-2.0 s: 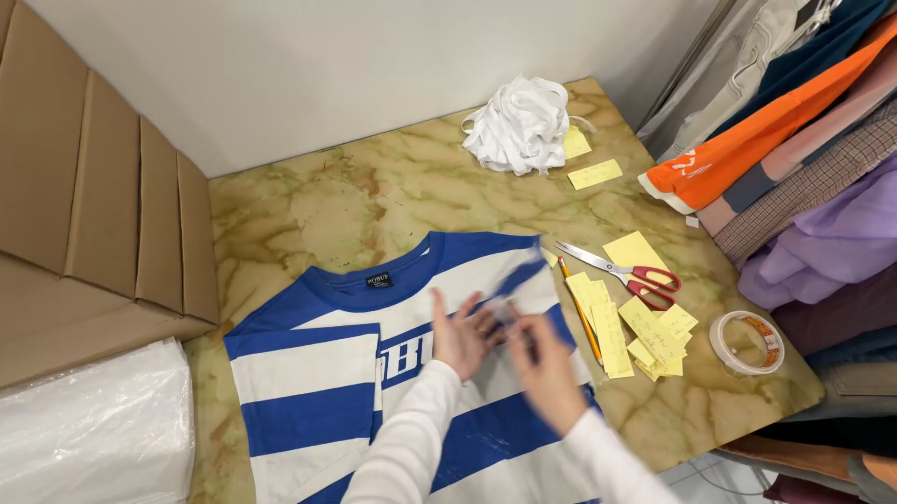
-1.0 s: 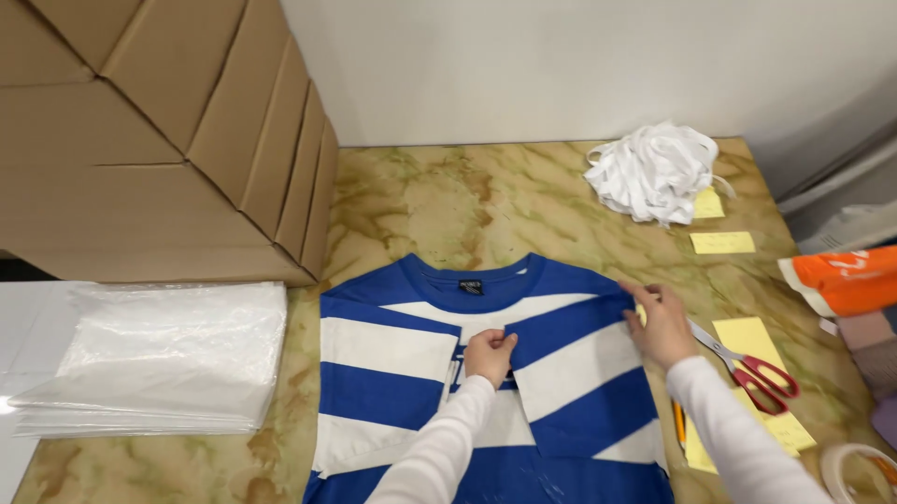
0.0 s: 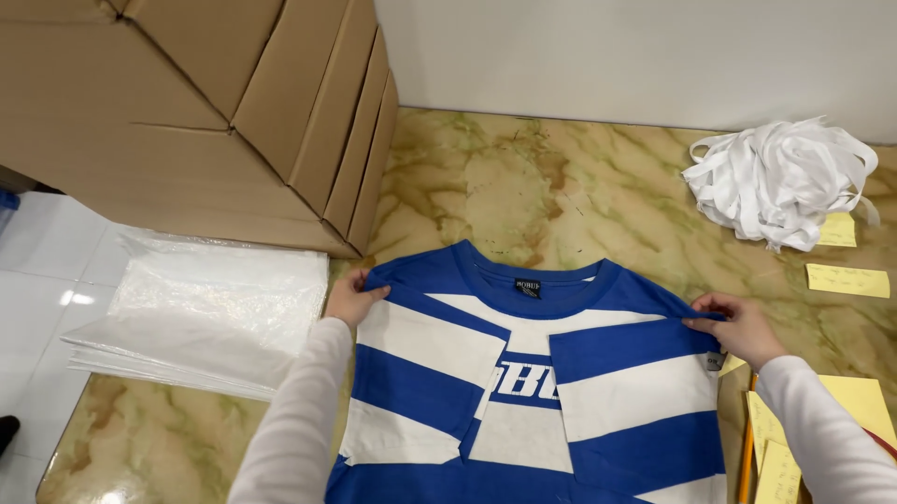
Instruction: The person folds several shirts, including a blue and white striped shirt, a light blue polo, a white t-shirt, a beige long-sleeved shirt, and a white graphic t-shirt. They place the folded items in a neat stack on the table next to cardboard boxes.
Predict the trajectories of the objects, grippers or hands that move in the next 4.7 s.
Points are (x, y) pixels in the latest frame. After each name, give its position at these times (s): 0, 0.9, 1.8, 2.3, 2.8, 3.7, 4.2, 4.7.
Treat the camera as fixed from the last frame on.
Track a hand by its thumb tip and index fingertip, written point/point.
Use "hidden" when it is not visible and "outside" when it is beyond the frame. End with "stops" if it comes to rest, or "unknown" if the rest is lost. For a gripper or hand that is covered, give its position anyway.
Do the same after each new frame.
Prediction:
blue and white striped shirt: (530, 406) (524, 448) (518, 482) outside outside outside outside outside
left hand: (391, 290)/(381, 283) (398, 359)/(395, 329) (381, 397)/(383, 354) (347, 465)/(358, 454) (359, 458)/(360, 431) (363, 473)/(348, 431) outside/(331, 481) (333, 471)/(316, 441)
right hand: (684, 321)/(692, 313) (666, 394)/(667, 362) (678, 434)/(677, 385) outside outside/(671, 472) outside/(663, 460) outside (642, 493)/(632, 447)

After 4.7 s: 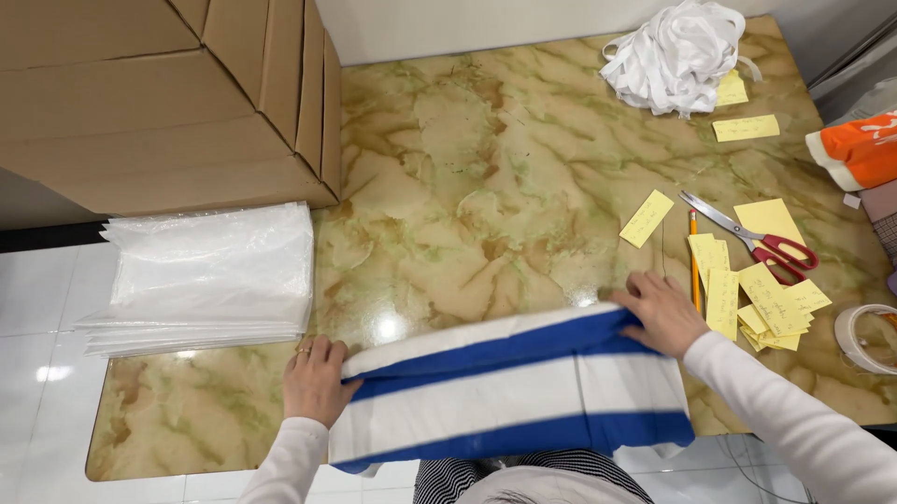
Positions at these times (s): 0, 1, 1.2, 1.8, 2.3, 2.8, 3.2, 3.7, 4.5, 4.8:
blue and white striped shirt: (502, 381) (497, 387) (505, 400) (496, 377) (494, 387) (516, 380) (501, 395) (604, 364) (564, 286) (482, 223)
left hand: (359, 384)/(338, 358) (354, 385)/(335, 364) (373, 433)/(350, 407) (356, 395)/(339, 365) (369, 422)/(345, 416) (385, 429)/(358, 378) (406, 404)/(408, 408) (616, 409)/(629, 389) (559, 323)/(567, 287) (489, 282)/(493, 232)
right hand: (623, 333)/(607, 297) (621, 328)/(618, 311) (658, 377)/(635, 361) (617, 342)/(609, 313) (623, 374)/(632, 350) (492, 410)/(485, 365) (524, 393)/(515, 373) (564, 392)/(551, 388) (568, 266)/(565, 235) (498, 194)/(490, 172)

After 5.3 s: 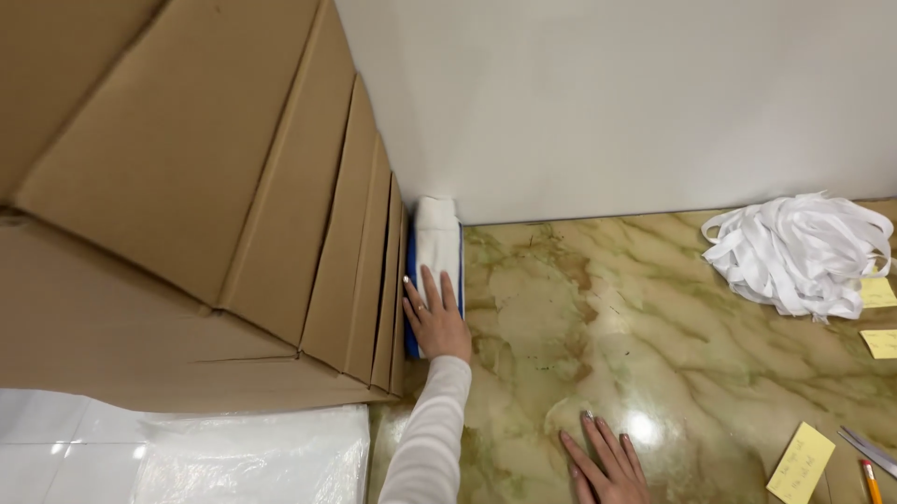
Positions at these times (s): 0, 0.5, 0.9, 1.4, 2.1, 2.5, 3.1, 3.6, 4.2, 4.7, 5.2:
left hand: (456, 320)/(443, 271) (476, 380)/(462, 347) outside outside outside unknown
right hand: (576, 465)/(564, 433) (676, 454)/(662, 433) outside outside unknown

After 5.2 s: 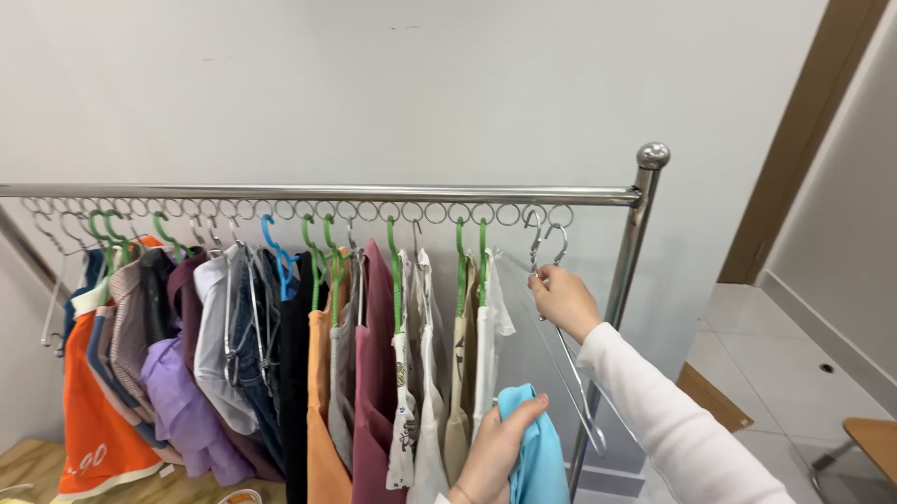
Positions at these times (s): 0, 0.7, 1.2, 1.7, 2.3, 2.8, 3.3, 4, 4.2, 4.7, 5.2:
light blue polo shirt: (535, 451) (515, 489) outside outside outside outside outside outside outside outside outside
silver wire hanger: (558, 336) (541, 324) (541, 324) hidden hidden hidden hidden hidden hidden hidden hidden
left hand: (543, 395)/(528, 418) (484, 397)/(496, 411) (507, 475)/outside outside outside unknown
right hand: (533, 278)/(536, 293) (599, 408)/(601, 419) outside outside outside outside outside outside outside outside outside

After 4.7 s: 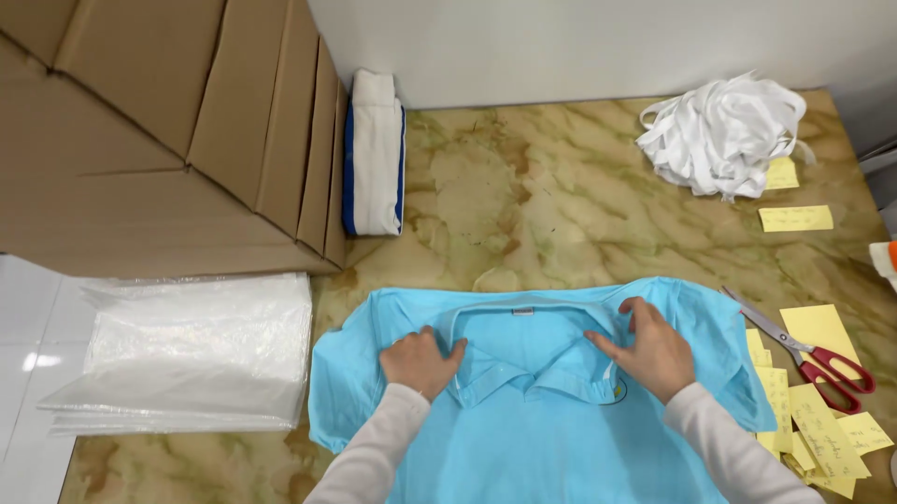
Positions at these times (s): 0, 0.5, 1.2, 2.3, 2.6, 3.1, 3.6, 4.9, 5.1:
light blue polo shirt: (544, 413) (547, 398) (553, 392) (561, 405) (566, 396) (568, 406) (547, 410) (545, 406) (542, 397)
left hand: (464, 347)/(430, 349) (498, 276)/(503, 292) (334, 409)/(347, 439) (430, 347)/(427, 328) (445, 318)/(431, 281) (500, 325)/(489, 285) (680, 393)/(680, 354) (484, 318)/(472, 299) (393, 310)/(365, 311)
right hand: (594, 341)/(623, 316) (582, 275)/(597, 278) (532, 369)/(521, 344) (522, 371)/(511, 348) (446, 403)/(443, 360) (764, 393)/(802, 399) (723, 390)/(750, 390) (642, 293)/(662, 266) (648, 294)/(653, 284)

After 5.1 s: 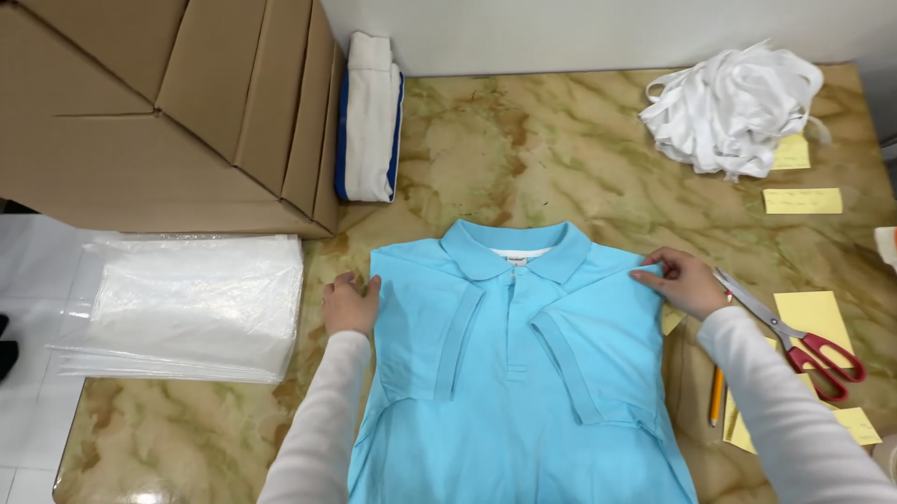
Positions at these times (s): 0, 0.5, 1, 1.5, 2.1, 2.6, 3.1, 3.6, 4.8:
light blue polo shirt: (519, 371) (517, 369) (517, 416) (517, 424) (519, 459) (522, 493) (518, 457) (506, 455) (501, 447)
left hand: (378, 279)/(351, 279) (389, 261)/(377, 256) (372, 388)/(369, 360) (383, 354)/(388, 336) (407, 408)/(400, 350) outside/(382, 474) (376, 409)/(374, 388) (396, 416)/(379, 396) (382, 400)/(376, 376)
right hand: (635, 275)/(642, 265) (665, 260)/(668, 241) (695, 376)/(686, 363) (660, 356)/(658, 354) (633, 417)/(626, 372) outside (651, 407)/(641, 379) (648, 418)/(654, 410) (648, 406)/(643, 384)

